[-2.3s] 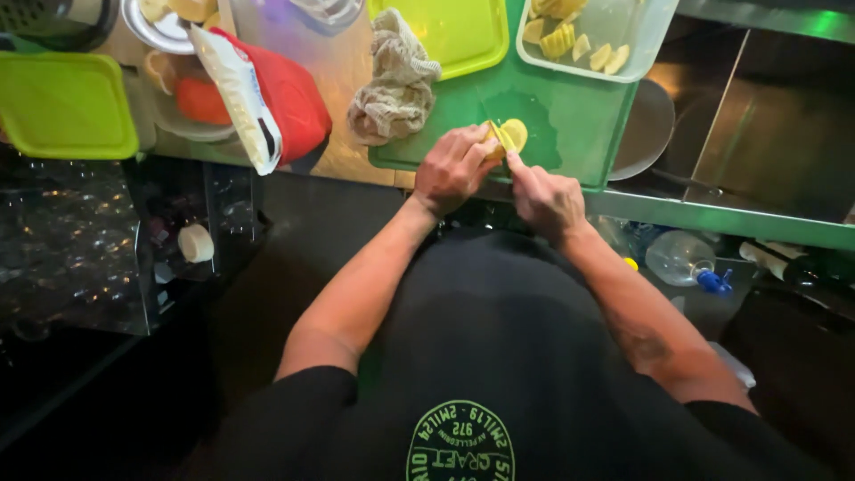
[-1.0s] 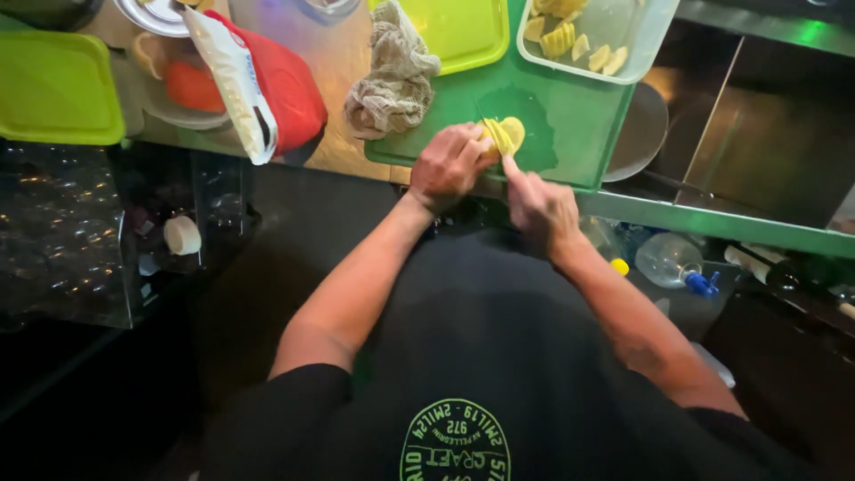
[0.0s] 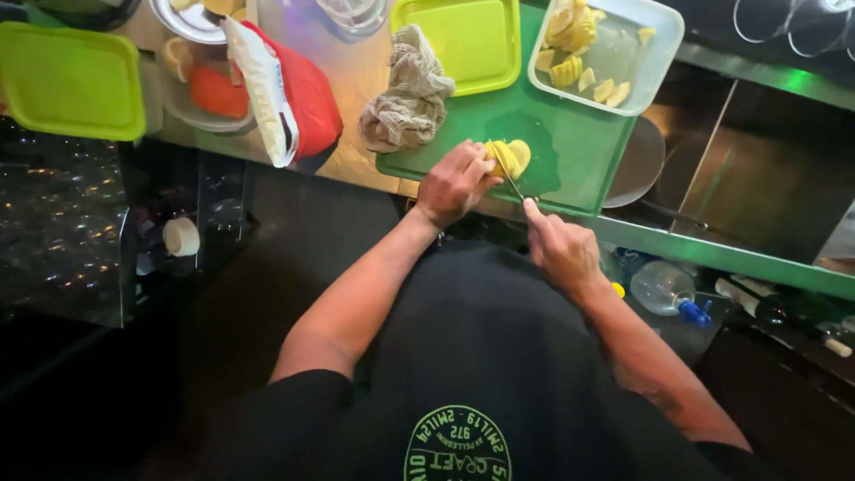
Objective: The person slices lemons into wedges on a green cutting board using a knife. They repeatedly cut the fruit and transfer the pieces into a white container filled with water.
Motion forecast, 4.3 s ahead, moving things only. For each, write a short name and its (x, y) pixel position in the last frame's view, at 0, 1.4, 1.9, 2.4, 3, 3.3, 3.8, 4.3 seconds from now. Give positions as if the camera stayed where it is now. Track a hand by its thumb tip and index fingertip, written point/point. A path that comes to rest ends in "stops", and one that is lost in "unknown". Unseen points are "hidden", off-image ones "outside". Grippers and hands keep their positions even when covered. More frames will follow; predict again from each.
small kitchen knife: (517, 191) (509, 181) (510, 185) (515, 203) (507, 186) (526, 228) (515, 196) (504, 180)
right hand: (533, 225)/(521, 203) (524, 210)/(512, 190) (521, 217)/(511, 198) (532, 238)/(520, 219) (517, 208)/(506, 189) (546, 255)/(536, 243) (531, 225)/(522, 206) (521, 215)/(507, 190)

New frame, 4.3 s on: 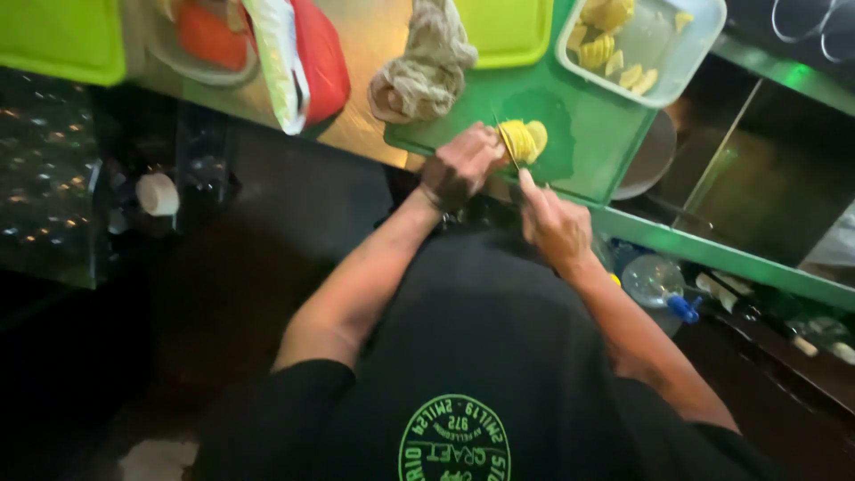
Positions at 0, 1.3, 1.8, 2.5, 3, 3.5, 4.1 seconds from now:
small kitchen knife: (517, 167) (528, 179) (510, 153) (509, 156) (547, 220) (592, 220) (594, 214)
left hand: (509, 159)/(503, 154) (512, 158)/(506, 154) (511, 158)/(508, 151) (510, 159)/(506, 155) (521, 171)/(512, 134) (512, 165)/(512, 114) (489, 147)/(490, 133)
right hand: (531, 205)/(520, 178) (544, 211)/(537, 193) (528, 187)/(519, 171) (528, 194)/(518, 175) (572, 256)/(567, 246) (589, 253)/(593, 235) (595, 245)/(600, 225)

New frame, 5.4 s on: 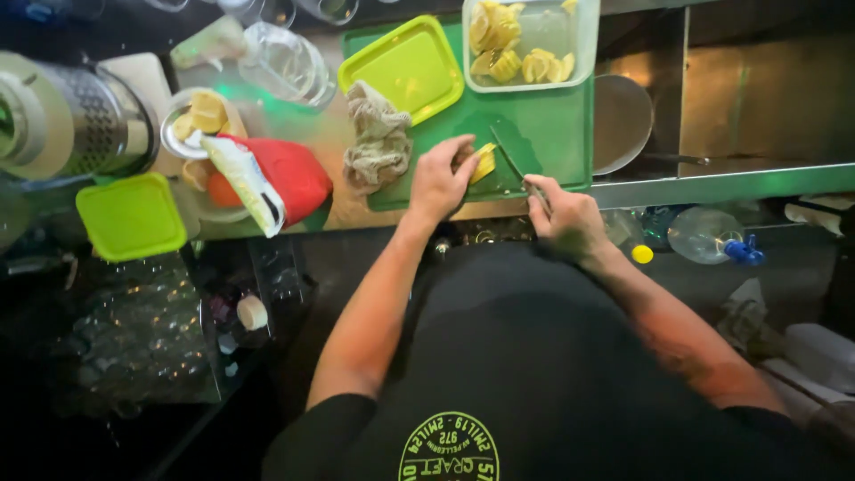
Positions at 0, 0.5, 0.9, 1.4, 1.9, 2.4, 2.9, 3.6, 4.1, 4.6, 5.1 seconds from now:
small kitchen knife: (521, 174) (540, 177) (531, 187) (525, 180) (508, 184) (491, 178) (476, 159) (490, 179) (514, 187) (542, 197) (541, 186)
lemon: (482, 163) (484, 164) (484, 168) (488, 166) (483, 162) (477, 163) (475, 160) (494, 161) (497, 153) (494, 162) (494, 166)
left hand: (482, 158)/(475, 135) (493, 107)/(491, 68) (476, 196)/(500, 149) (479, 184)/(482, 148) (484, 176)/(474, 156) (484, 176)/(474, 160) (478, 176)/(472, 161) (486, 178)/(481, 160) (474, 166)/(473, 153) (518, 99)/(508, 66) (498, 184)/(500, 143)
right hand: (530, 199)/(525, 179) (552, 205)/(549, 183) (544, 208)/(539, 185) (538, 211)/(538, 189) (520, 220)/(512, 193) (511, 212)/(496, 186) (500, 201)/(485, 172) (506, 212)/(494, 180) (517, 218)/(506, 198) (561, 230)/(552, 209) (570, 205)/(550, 195)

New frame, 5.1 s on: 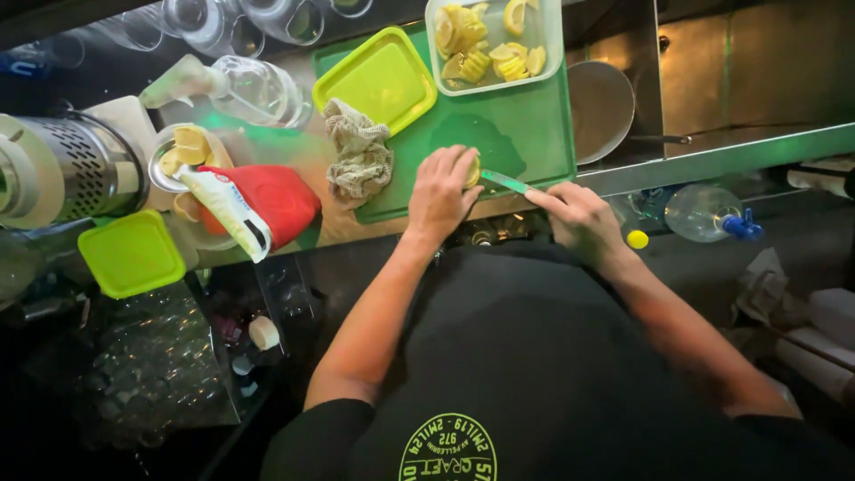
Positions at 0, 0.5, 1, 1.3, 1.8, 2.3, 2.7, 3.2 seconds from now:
small kitchen knife: (518, 187) (537, 190) (528, 184) (492, 178) (534, 144) (534, 170) (489, 149) (487, 164)
lemon: (472, 171) (469, 155) (502, 28) stops
left hand: (478, 188)/(474, 148) (469, 162)/(477, 142) (457, 134)/(453, 122) (449, 180)/(449, 166) (481, 125)/(471, 111) (365, 175)/(360, 173) (336, 166)/(316, 140) outside
right hand: (550, 202)/(528, 194) (565, 205)/(550, 196) (555, 199)/(541, 190) (526, 189)/(510, 182) (583, 162)/(568, 153) (576, 182)/(571, 159) (540, 169)/(536, 135) (569, 172)/(570, 141)

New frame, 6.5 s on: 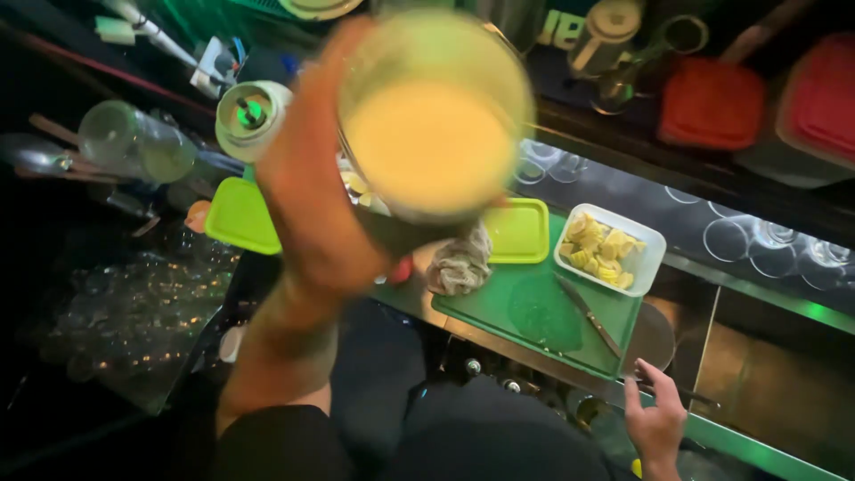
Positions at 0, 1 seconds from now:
glass of yellow drink: (434, 123) outside
left hand: (486, 196)/(372, 45) outside

